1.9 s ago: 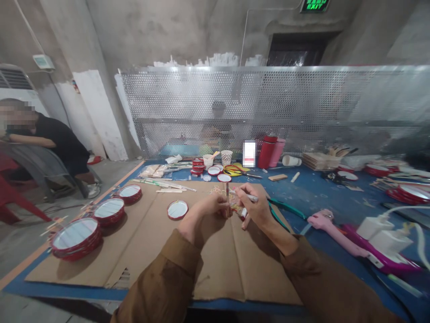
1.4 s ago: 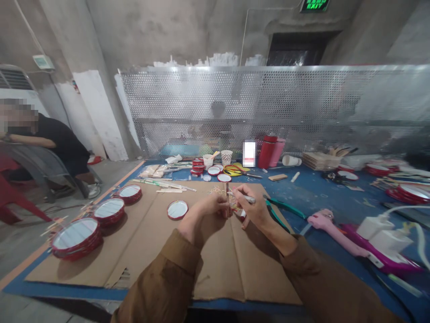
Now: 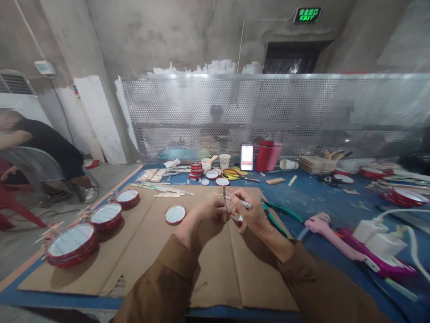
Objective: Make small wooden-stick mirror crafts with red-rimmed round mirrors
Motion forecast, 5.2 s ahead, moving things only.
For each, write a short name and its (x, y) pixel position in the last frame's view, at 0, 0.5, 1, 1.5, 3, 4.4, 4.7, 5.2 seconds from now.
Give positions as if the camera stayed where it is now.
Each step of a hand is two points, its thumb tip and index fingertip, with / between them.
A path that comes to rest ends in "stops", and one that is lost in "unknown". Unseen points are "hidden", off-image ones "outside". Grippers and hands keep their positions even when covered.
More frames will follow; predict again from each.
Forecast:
white paint marker: (243, 203) (255, 193) (261, 180) (256, 182) (243, 203) (249, 195) (245, 199) (243, 200)
right hand: (231, 196)/(230, 200) (244, 185)/(243, 189) (254, 181)/(257, 173) (249, 182)/(250, 176) (231, 197)/(232, 202) (238, 190)/(240, 196) (234, 193)/(236, 200) (232, 195)/(232, 200)

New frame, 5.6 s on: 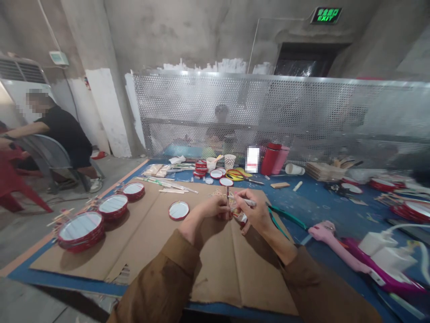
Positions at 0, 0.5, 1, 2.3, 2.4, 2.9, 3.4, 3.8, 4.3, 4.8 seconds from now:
white paint marker: (247, 201) (246, 202) (247, 201) (246, 202) (246, 202) (246, 202) (268, 185) (251, 202) (246, 202) (247, 204)
right hand: (235, 197)/(235, 200) (237, 196)/(236, 201) (237, 195)/(236, 200) (235, 198)/(234, 201) (235, 198)/(234, 200) (235, 197)/(235, 201) (260, 181)/(259, 179) (240, 194)/(241, 203) (236, 197)/(235, 201) (237, 196)/(236, 201)

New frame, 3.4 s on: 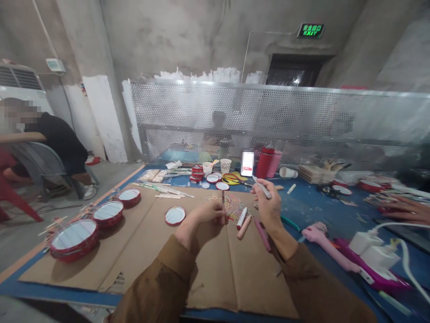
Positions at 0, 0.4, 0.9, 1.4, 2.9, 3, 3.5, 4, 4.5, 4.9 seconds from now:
white paint marker: (262, 188) (246, 205) (242, 205) (243, 207) (262, 188) (255, 193) (244, 207) stops
right hand: (254, 184)/(254, 183) (236, 198)/(237, 206) (232, 200)/(231, 205) (233, 200)/(231, 204) (253, 185)/(254, 184) (247, 189)/(248, 188) (233, 201)/(235, 209) (233, 201)/(233, 207) stops

